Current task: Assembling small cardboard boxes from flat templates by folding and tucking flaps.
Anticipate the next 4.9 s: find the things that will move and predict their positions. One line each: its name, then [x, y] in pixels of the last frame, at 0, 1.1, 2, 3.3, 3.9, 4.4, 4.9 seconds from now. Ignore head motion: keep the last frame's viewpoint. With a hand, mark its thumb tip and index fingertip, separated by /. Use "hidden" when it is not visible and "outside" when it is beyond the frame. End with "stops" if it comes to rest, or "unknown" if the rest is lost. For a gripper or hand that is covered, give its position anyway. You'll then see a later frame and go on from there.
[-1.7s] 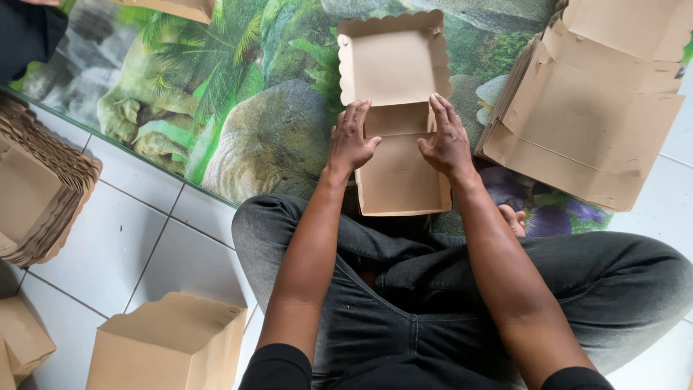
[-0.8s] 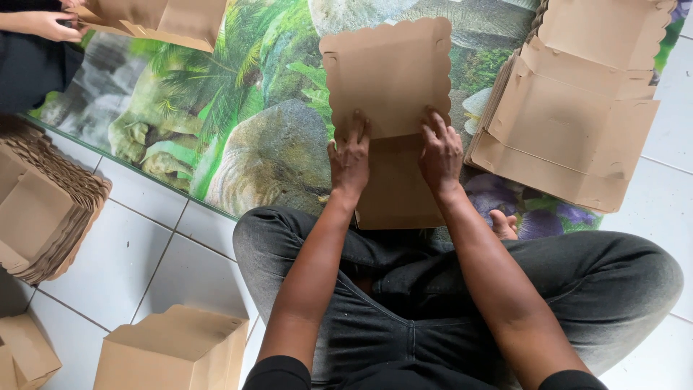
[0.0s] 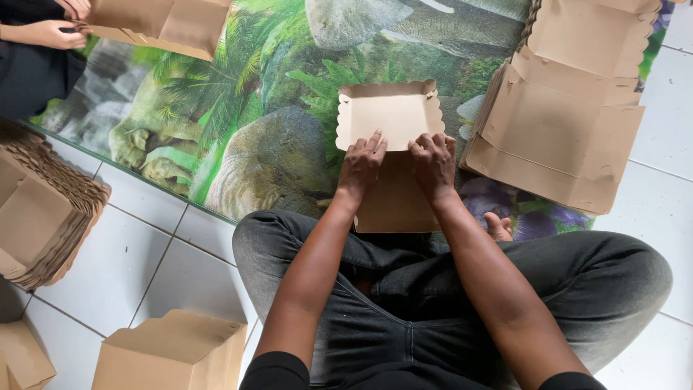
brown cardboard box with scalloped lid: [391, 154] [399, 152] [400, 150] [400, 147] [400, 147] [401, 146] [398, 142]
left hand: [373, 157]/[384, 141] [436, 164]/[420, 162] [434, 163]/[433, 159] [442, 163]/[441, 156] [428, 168]/[434, 161] [332, 138]/[329, 135] [360, 117]/[350, 114]
right hand: [416, 151]/[411, 145] [438, 160]/[448, 150] [436, 163]/[449, 153] [443, 159]/[442, 159] [432, 163]/[440, 164] [433, 164]/[438, 160] [429, 165]/[434, 162]

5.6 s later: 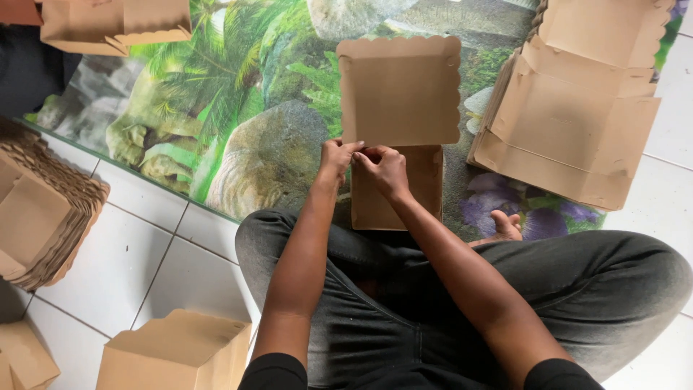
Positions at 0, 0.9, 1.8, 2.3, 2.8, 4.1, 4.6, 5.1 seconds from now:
left hand: [366, 143]/[360, 141] [359, 159]/[360, 148] [357, 158]/[356, 150] [353, 156]/[354, 149] [355, 158]/[355, 150] [357, 155]/[351, 157] [357, 156]/[358, 159] [355, 161]/[355, 165]
right hand: [355, 155]/[362, 152] [364, 150]/[366, 150] [362, 158]/[359, 153] [356, 163]/[357, 152] [351, 167]/[359, 154] [359, 162]/[362, 155] [368, 164]/[372, 165] [353, 176]/[357, 168]

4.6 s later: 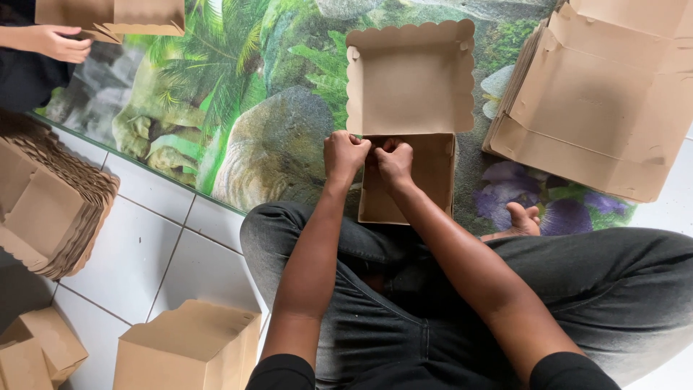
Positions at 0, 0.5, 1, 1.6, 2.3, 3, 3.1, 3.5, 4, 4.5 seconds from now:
brown cardboard box with scalloped lid: [409, 126] [404, 124] [409, 126] [404, 116] [413, 123] [413, 125] [414, 125] [416, 127] [419, 126] [424, 125]
left hand: [362, 144]/[364, 147] [361, 150]/[362, 153] [384, 120]/[341, 132] [351, 61]/[331, 50] [353, 67]/[355, 76] [358, 63]/[364, 64] [361, 64]/[361, 74] [360, 66]/[363, 67] [500, 53]/[477, 48] [480, 60]/[478, 63]
right hand: [375, 151]/[380, 152] [359, 165]/[364, 156] [466, 97]/[480, 87] [467, 62]/[493, 31] [485, 48]/[511, 61] [489, 45]/[488, 48] [489, 46]/[491, 59] [487, 44]/[488, 61] [486, 55]/[495, 36] [477, 62]/[495, 33]

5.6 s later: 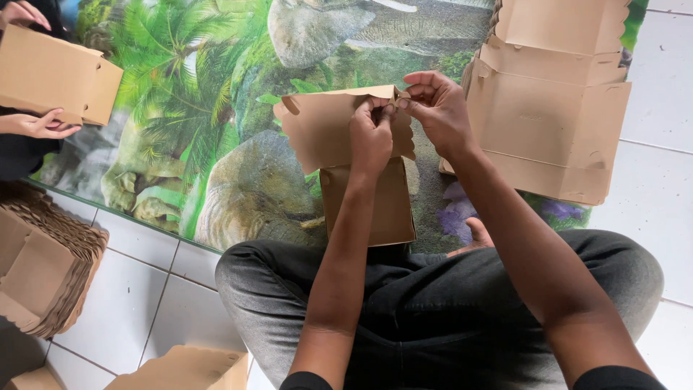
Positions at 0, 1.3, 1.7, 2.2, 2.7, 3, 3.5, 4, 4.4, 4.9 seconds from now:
right hand: [395, 104]/[405, 81] [394, 103]/[403, 81] [394, 103]/[405, 78] [392, 106]/[405, 90] [399, 99]/[400, 95] [404, 100]/[403, 96] [404, 101]/[400, 93] [396, 100]/[397, 90] [406, 105]/[399, 94] [407, 113]/[394, 93]

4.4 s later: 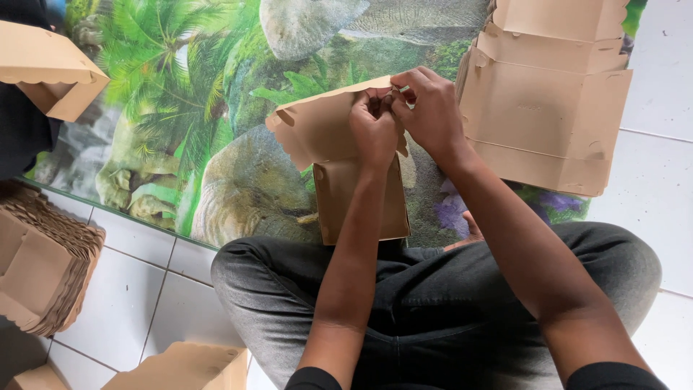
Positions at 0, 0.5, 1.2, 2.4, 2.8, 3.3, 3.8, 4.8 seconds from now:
brown cardboard box with scalloped lid: [352, 158] [349, 160] [345, 160] [349, 158] [346, 159] [344, 159] [349, 159] [313, 169]
left hand: [388, 101]/[393, 95] [384, 106]/[385, 98] [382, 102]/[381, 104] [382, 101]/[388, 94] [373, 96]/[379, 91] [380, 107]/[382, 102] [343, 161]/[355, 157] [264, 139]/[258, 124]
right hand: [399, 97]/[391, 85] [400, 105]/[386, 85] [388, 98]/[387, 98] [392, 94]/[386, 91] [380, 104]/[382, 98] [387, 104]/[384, 88] [409, 94]/[409, 95] [278, 148]/[285, 140]

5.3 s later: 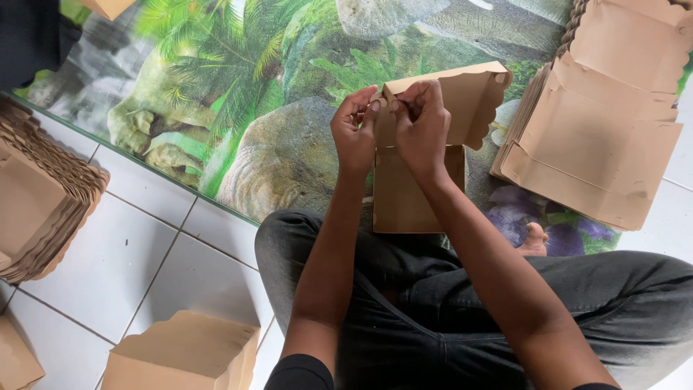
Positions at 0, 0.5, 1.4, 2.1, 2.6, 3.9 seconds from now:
right hand: [400, 102]/[406, 97] [398, 102]/[411, 100] [390, 109]/[397, 103] [375, 112]/[386, 97] [382, 105]/[388, 102] [385, 108]/[390, 106]

